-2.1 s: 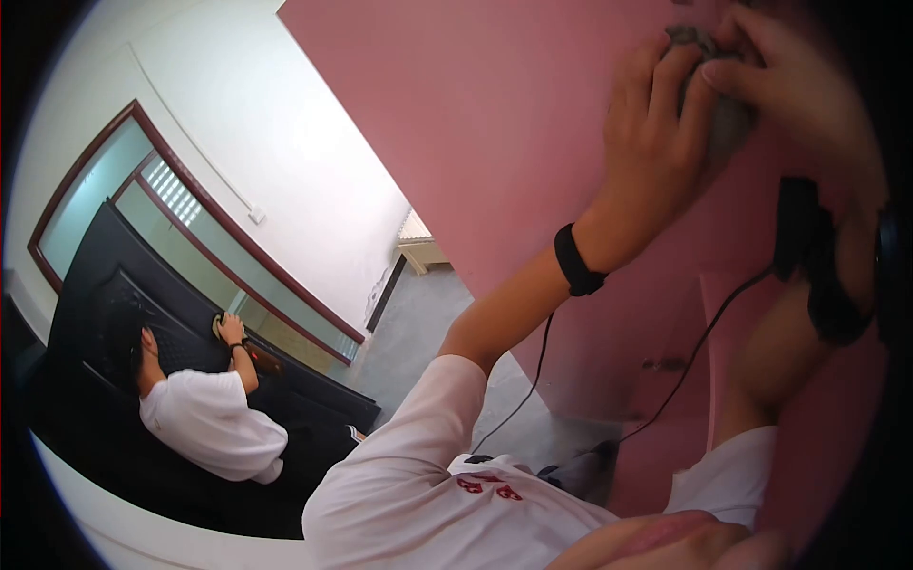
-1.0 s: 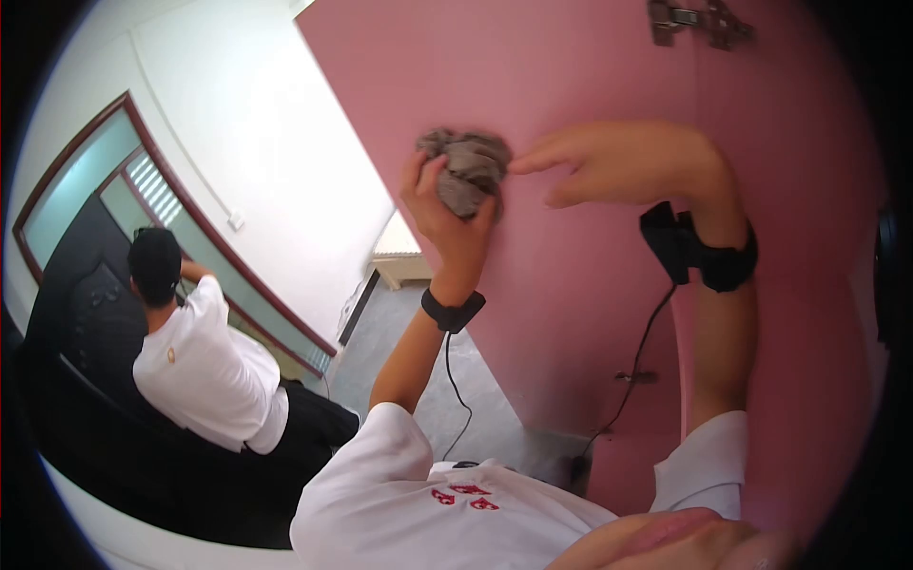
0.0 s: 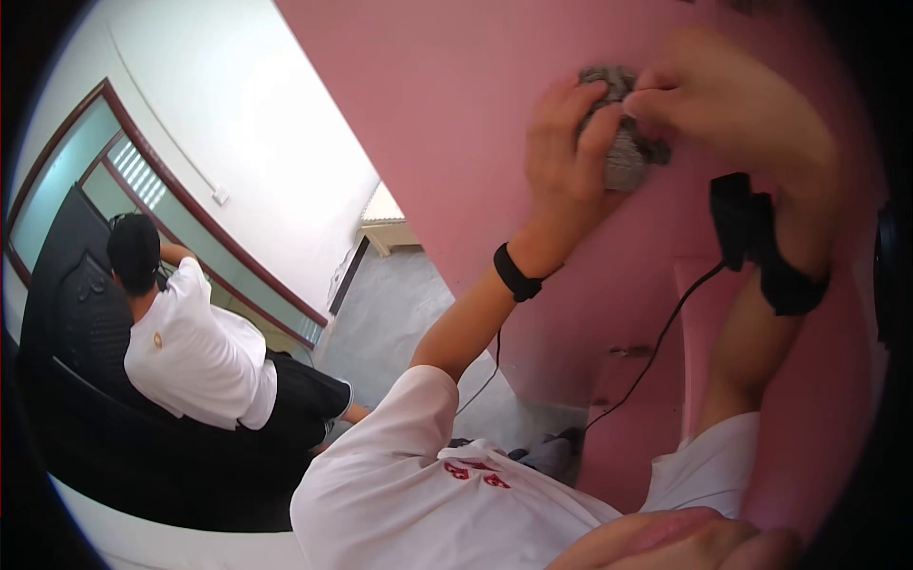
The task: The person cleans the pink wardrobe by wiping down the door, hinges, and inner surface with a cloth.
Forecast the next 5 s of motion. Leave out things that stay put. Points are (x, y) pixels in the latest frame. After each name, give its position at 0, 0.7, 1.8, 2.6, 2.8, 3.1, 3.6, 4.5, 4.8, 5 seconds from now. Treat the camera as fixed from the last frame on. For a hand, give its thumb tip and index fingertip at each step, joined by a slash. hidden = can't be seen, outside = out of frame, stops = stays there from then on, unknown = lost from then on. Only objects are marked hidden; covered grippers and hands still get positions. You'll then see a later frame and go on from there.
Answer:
gray cleaning cloth: (619, 125) (392, 174) (636, 233) (514, 354) (499, 333) (447, 318) (386, 254) (390, 114) (481, 63) (581, 37)
left hand: (635, 145)/(614, 99) (428, 170)/(372, 161) (627, 250)/(647, 240) (488, 323)/(525, 331) (459, 315)/(504, 307) (402, 327)/(422, 291) (398, 257)/(344, 215) (393, 137)/(375, 78) (467, 84)/(454, 19) (554, 55)/outside
right hand: (639, 106)/(674, 127) (439, 219)/(416, 182) (760, 99)/(746, 113) (604, 177)/(590, 142) (563, 186)/(549, 156) (505, 231)/(485, 165) (380, 271)/(366, 208) (405, 121)/(384, 105) (489, 78)/(466, 32) (592, 55)/outside

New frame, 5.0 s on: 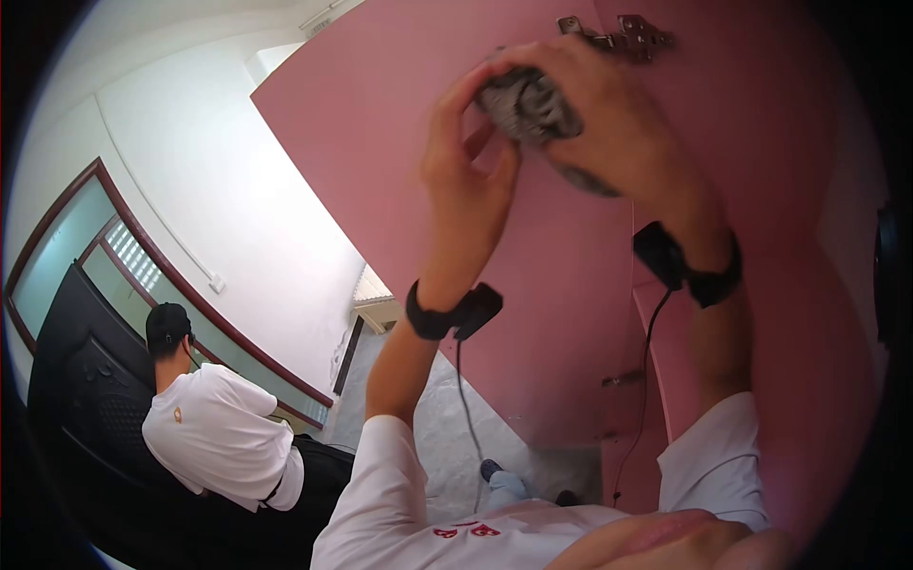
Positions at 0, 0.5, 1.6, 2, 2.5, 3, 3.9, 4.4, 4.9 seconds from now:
gray cleaning cloth: (534, 111) (636, 155) (552, 169) (393, 229) (367, 250) (566, 208) (446, 222) (436, 234) (657, 221)
left hand: (511, 134)/(489, 67) (599, 171)/(594, 121) (556, 234)/(501, 171) (418, 266)/(369, 229) (410, 293)/(355, 270) (631, 274)/(565, 215) (483, 255)/(434, 239) (476, 263)/(430, 252) (653, 263)/(671, 246)
right hand: (547, 127)/(512, 59) (646, 171)/(605, 110) (561, 184)/(505, 128) (397, 221)/(368, 198) (378, 269)/(360, 255) (579, 222)/(566, 189) (438, 239)/(420, 224) (441, 246)/(423, 237) (658, 240)/(657, 213)

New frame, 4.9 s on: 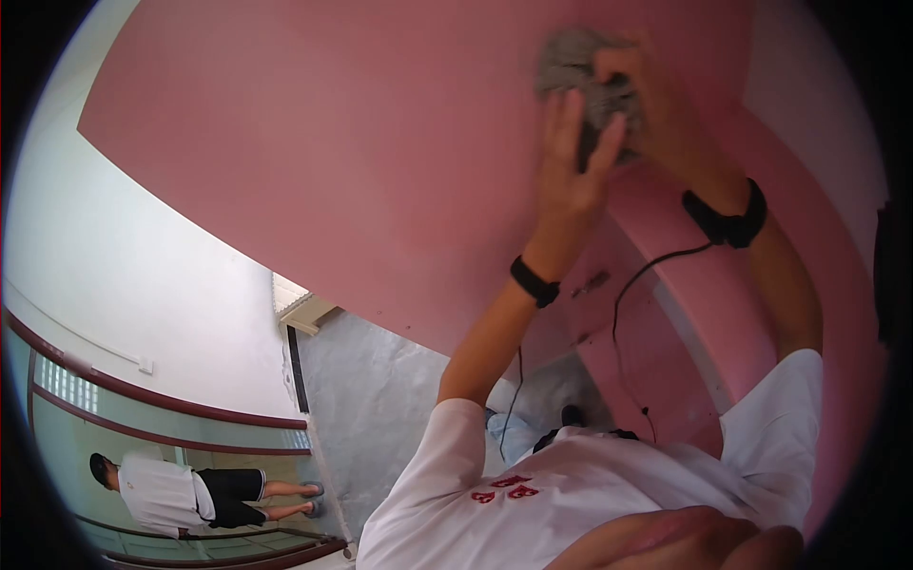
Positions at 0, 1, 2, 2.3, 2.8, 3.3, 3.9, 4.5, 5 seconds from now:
gray cleaning cloth: (588, 88) (365, 209) (461, 68) (532, 41) (316, 129) (214, 266) (282, 159) outside (524, 117)
left hand: (593, 144)/(618, 115) (416, 230)/(373, 232) (508, 123)/(501, 94) (551, 103)/(559, 58) (385, 174)/(316, 156) (277, 283)/(222, 294) (303, 151)/(240, 157) outside (569, 144)/(591, 120)
right hand: (595, 112)/(592, 72) (368, 226)/(339, 222) (479, 77)/(445, 46) (554, 65)/(532, 13) (330, 156)/(272, 131) (238, 268)/(211, 268) (324, 147)/(282, 137) outside outside

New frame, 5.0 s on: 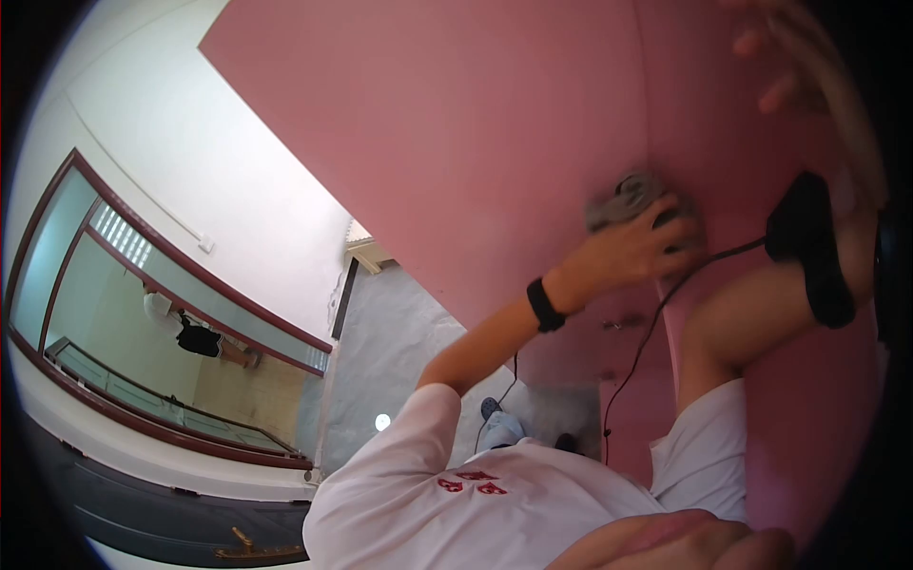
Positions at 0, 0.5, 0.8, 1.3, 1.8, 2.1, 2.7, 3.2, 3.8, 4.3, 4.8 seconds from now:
gray cleaning cloth: (639, 211) (475, 59) (639, 192) (518, 337) (489, 371) (554, 388) (672, 295) (635, 186) (530, 266) (377, 269) (365, 271)
left hand: (666, 255)/(694, 246) (522, 50)/(484, 9) (663, 232)/(694, 228) (531, 333)/(526, 319) (481, 346)/(470, 325) (557, 371)/(570, 345) (607, 362)/(623, 287) (633, 272)/(598, 186) (540, 335)/(496, 269) (445, 326)/(394, 289) (655, 344)/(645, 261)
right hand: (714, 40)/(692, 25) (712, 25)/(672, 19) (718, 24)/(681, 28) (538, 148)/(564, 120) (505, 297)/(497, 291) (571, 355)/(573, 339) (664, 270)/(729, 269) (617, 179)/(675, 165) (498, 253)/(540, 236) (379, 289)/(375, 265) unknown

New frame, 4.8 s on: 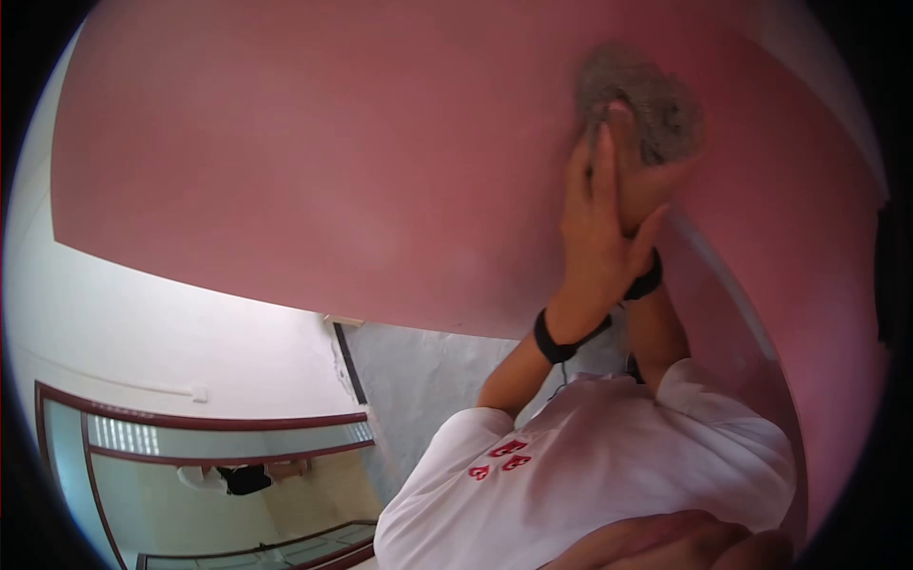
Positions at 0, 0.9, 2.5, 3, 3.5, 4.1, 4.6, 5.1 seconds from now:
gray cleaning cloth: (322, 326) (310, 341) hidden (364, 355) (590, 181) (557, 218) (333, 360) (499, 228)
left hand: (654, 208)/(590, 130) (382, 347)/(334, 354) (529, 326)/(438, 295) (455, 381)/(375, 371) (651, 272)/(570, 210) (579, 303)/(517, 246) (415, 387)/(353, 376) (572, 298)/(488, 258)

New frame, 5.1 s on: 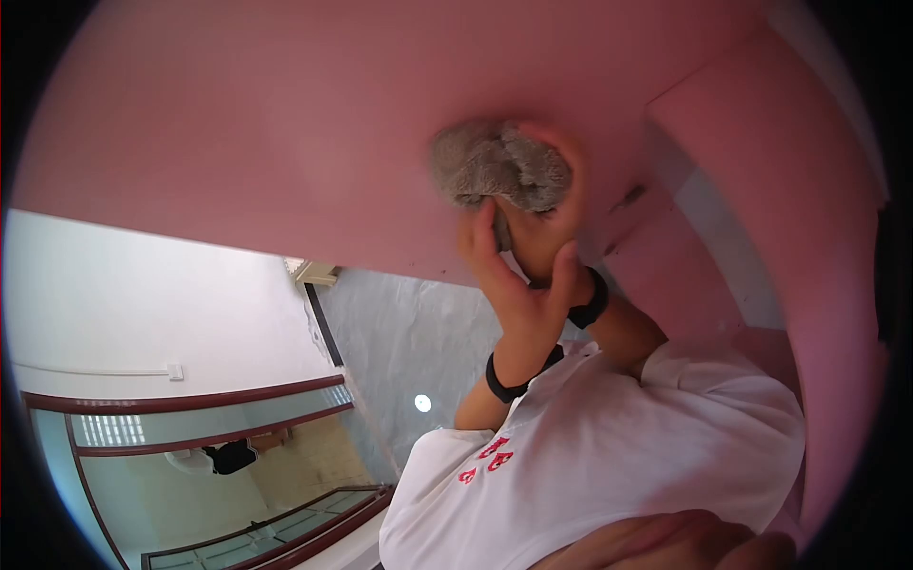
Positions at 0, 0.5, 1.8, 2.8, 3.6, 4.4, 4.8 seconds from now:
gray cleaning cloth: (498, 167) (671, 100) (476, 189) (524, 189) (513, 194) (577, 174) (367, 301)
left hand: (572, 244)/(484, 200) (672, 200)/(639, 110) (548, 262)/(467, 223) (551, 277)/(494, 216) (567, 286)/(504, 225) (591, 270)/(541, 220) (431, 345)/(370, 326)
right hand: (485, 182)/(526, 134) (635, 109)/(679, 93) (467, 193)/(487, 144) (489, 210)/(537, 174) (510, 201)/(524, 154) (544, 182)/(583, 151) (366, 308)/(359, 271)

